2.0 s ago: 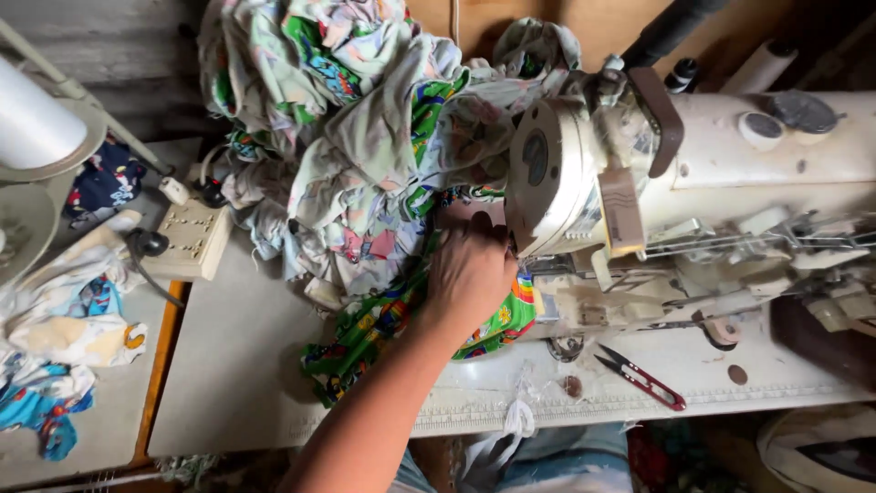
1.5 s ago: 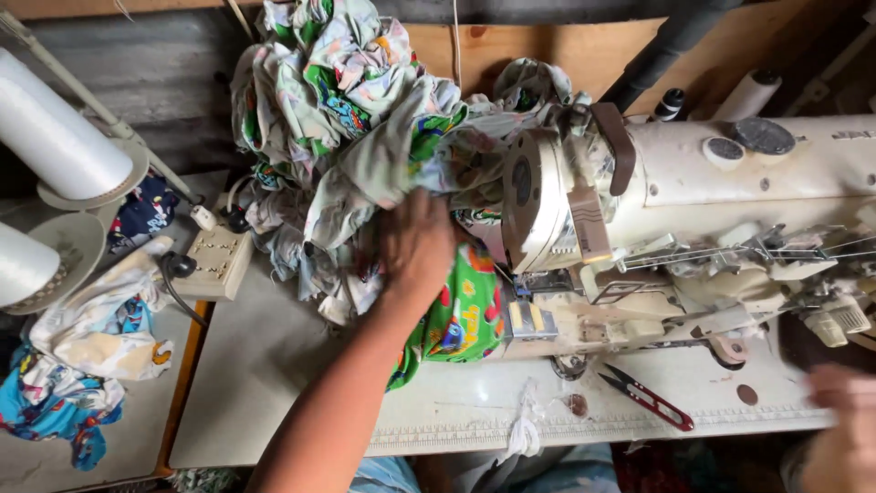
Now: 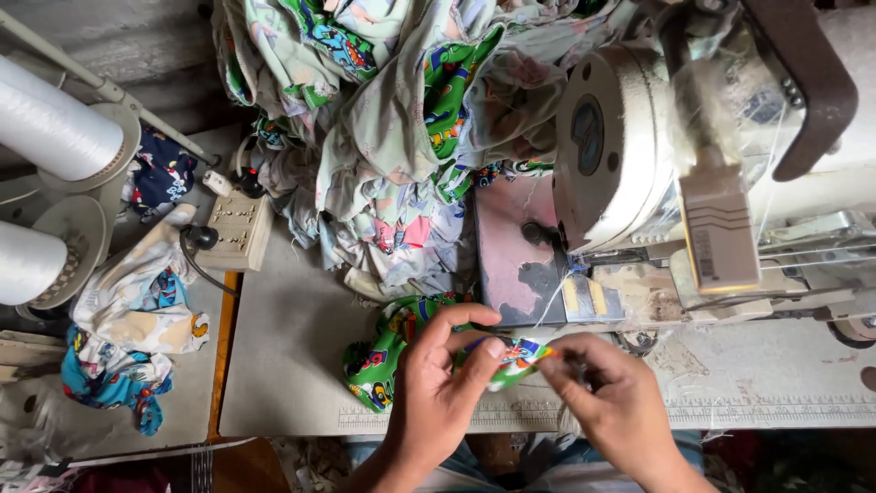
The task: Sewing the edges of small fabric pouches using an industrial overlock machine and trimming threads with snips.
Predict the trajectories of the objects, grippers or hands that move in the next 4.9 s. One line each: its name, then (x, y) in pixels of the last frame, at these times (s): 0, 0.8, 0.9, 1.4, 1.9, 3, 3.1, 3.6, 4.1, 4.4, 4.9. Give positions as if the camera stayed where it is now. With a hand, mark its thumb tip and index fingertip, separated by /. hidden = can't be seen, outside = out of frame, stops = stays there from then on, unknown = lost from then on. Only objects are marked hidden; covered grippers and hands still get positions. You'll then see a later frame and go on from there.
green cartoon-print fabric pouch: (418, 345) (411, 359) (411, 359) (407, 360) (412, 361) (413, 364) (410, 361) (410, 357) (461, 375) (461, 382) (478, 378)
red-handled thread snips: (578, 373) (582, 405) (584, 406) (576, 415) (599, 400) (598, 380) (594, 385) (545, 424) (588, 367) (576, 373) (605, 361)
left hand: (500, 346)/(499, 325) (510, 376)/(515, 340) (511, 378)/(520, 345) (515, 388)/(528, 354) (499, 410)/(495, 424) (502, 409)/(546, 399) (500, 411)/(535, 387) (492, 403)/(500, 377) (470, 351)/(472, 333) (473, 364)/(469, 342) (465, 357)/(458, 340)
right hand: (539, 374)/(546, 355) (560, 418)/(568, 390) (559, 421)/(570, 394) (549, 420)/(566, 409) (556, 411)/(544, 391) (570, 394)/(574, 332) (569, 387)/(562, 354) (513, 434)/(517, 380) (551, 360)/(549, 360) (541, 373)/(537, 373) (562, 368)/(550, 364)

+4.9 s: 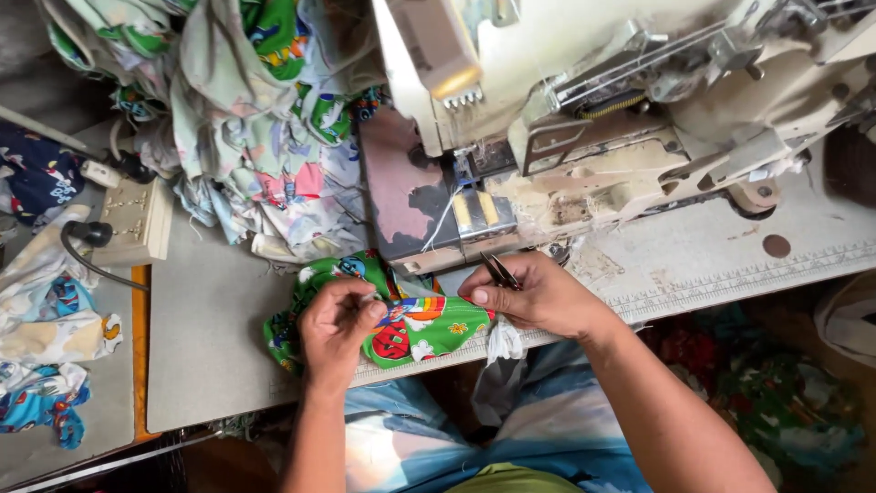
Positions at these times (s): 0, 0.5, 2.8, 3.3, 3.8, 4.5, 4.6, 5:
green cartoon-print fabric pouch: (394, 322) (330, 299) hidden hidden hidden (373, 303) stops
red-handled thread snips: (502, 274) (503, 265) hidden hidden hidden (510, 256) stops
left hand: (382, 305)/(373, 289) (470, 298)/(464, 243) (254, 233)/(257, 247) (252, 231)/(255, 246) (251, 232)/(253, 229) (382, 278)/(380, 285) (376, 277)/(377, 286) (372, 277)/(373, 285)

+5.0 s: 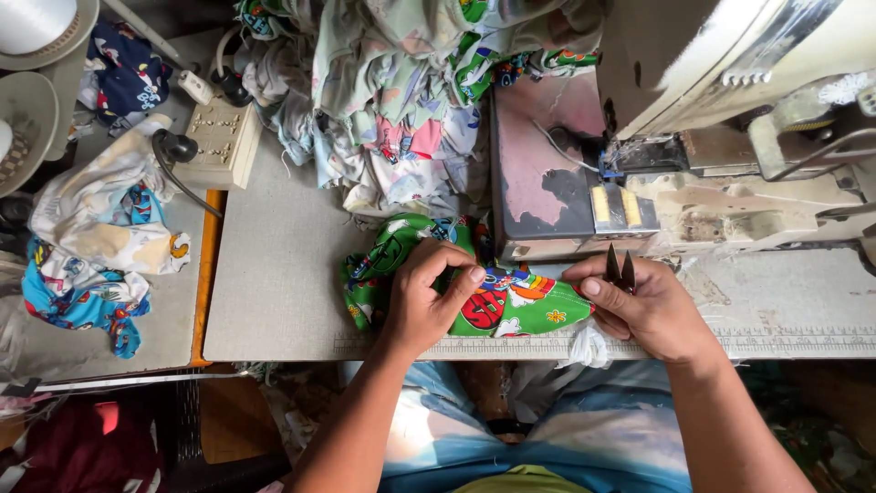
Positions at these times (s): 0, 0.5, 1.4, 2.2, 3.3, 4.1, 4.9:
green cartoon-print fabric pouch: (468, 290) (470, 286) (489, 282) (448, 268) stops
left hand: (481, 267)/(476, 275) (484, 259)/(479, 260) (562, 158)/(615, 150) (574, 169)/(606, 158) (576, 158)/(617, 155) (579, 162)/(609, 158) (577, 171)/(605, 159)

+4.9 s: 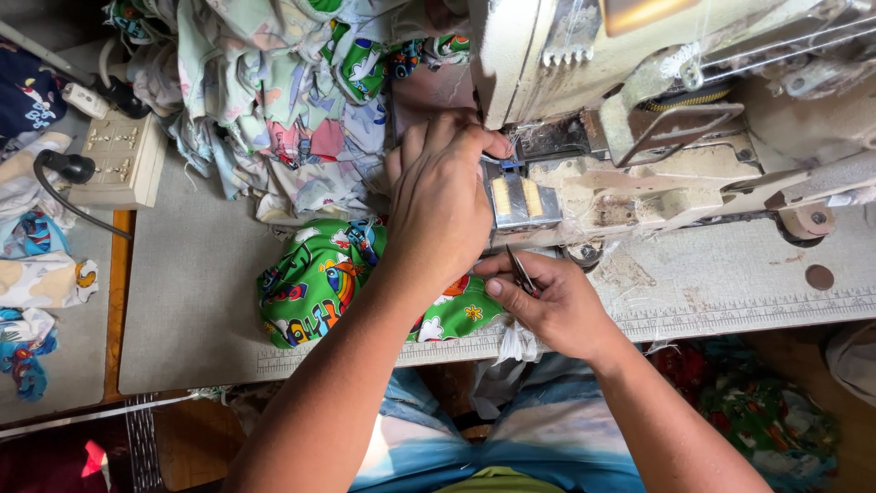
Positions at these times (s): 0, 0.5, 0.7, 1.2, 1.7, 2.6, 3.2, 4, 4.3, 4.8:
green cartoon-print fabric pouch: (353, 285) (353, 283) (353, 282) (358, 285) (401, 296) (342, 293) (338, 327) (333, 330) (331, 333) (357, 335)
red-handled thread snips: (521, 273) (520, 272) (521, 272) (524, 268) (522, 269) (525, 308) (492, 390) (489, 384) (486, 388) (483, 393)
left hand: (476, 172)/(500, 159) (476, 171)/(498, 159) (475, 172)/(500, 153) (481, 171)/(506, 156) (384, 253)/(381, 245) (450, 332)/(455, 327) (416, 401)/(436, 362) (407, 404)/(434, 375) (406, 408)/(432, 376) (414, 393)/(437, 386)
right hand: (488, 279)/(479, 267) (488, 279)/(479, 268) (489, 280)/(479, 268) (491, 278)/(479, 267) (487, 283)/(474, 269) (485, 310)/(486, 276) (468, 401)/(502, 358) (468, 394)/(502, 365) (467, 396)/(501, 368) (467, 401)/(502, 378)

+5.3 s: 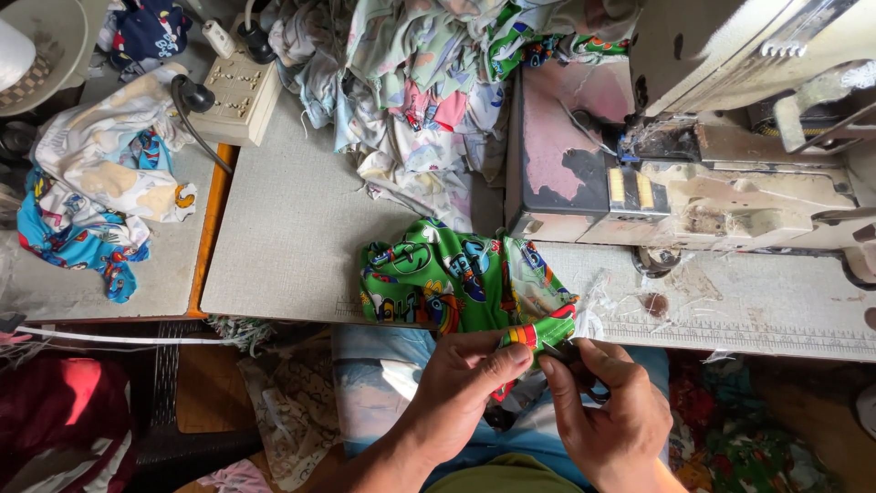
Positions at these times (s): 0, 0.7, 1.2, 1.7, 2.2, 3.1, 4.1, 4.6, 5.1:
red-handled thread snips: (569, 362) (616, 354) (616, 359) (584, 382) (583, 380) (581, 384) (579, 381) (611, 376) (626, 373)
left hand: (525, 350)/(531, 369) (538, 358)/(554, 351) (528, 350)/(539, 354) (539, 363)/(549, 350) (540, 362)/(546, 358) (535, 357)/(544, 358) (538, 357)/(549, 353) (532, 365)/(540, 362) (558, 365)/(560, 353)
right hand: (550, 364)/(589, 350) (572, 354)/(589, 321) (599, 371)/(626, 324) (562, 384)/(596, 354) (562, 384)/(597, 352) (563, 383)/(597, 356) (560, 380)/(591, 353) (580, 375)/(586, 302) (587, 367)/(585, 330)

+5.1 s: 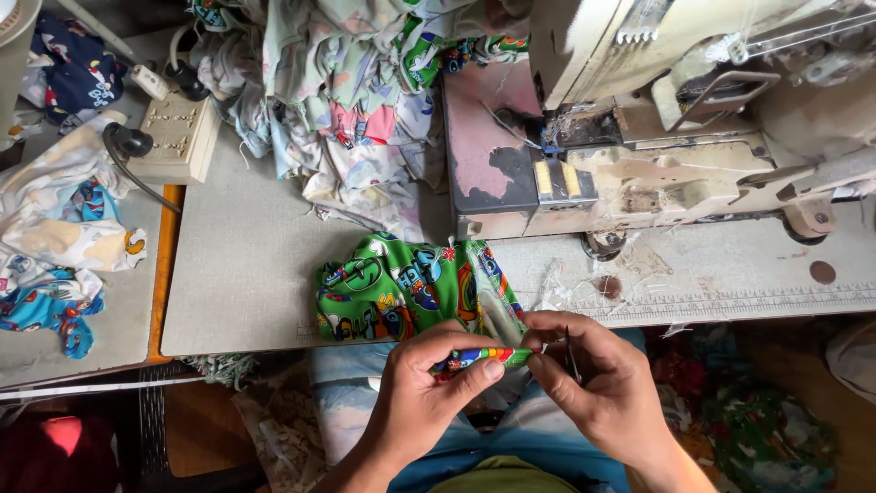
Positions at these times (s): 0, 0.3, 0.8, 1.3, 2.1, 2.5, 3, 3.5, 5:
green cartoon-print fabric pouch: (424, 294) (425, 298) (418, 298) (422, 296) (434, 293) (432, 295) (420, 299) (419, 292) (415, 278)
red-handled thread snips: (572, 362) (573, 355) (565, 386) (548, 386) (599, 372) (574, 387) hidden hidden (504, 325)
left hand: (498, 364)/(503, 352) (487, 348)/(501, 344) (490, 359)/(502, 346) (502, 364)/(499, 355) (475, 339)/(484, 339) (510, 355)/(516, 329) (495, 345)/(500, 334) (477, 375)/(481, 359) (455, 310)/(453, 307)
right hand: (535, 361)/(530, 324) (534, 350)/(537, 307) (529, 362)/(531, 346) (523, 375)/(525, 368) (568, 357)/(568, 333) (542, 355)/(539, 349) (627, 304)/(636, 302) (547, 354)/(543, 337) (500, 320)/(490, 296)

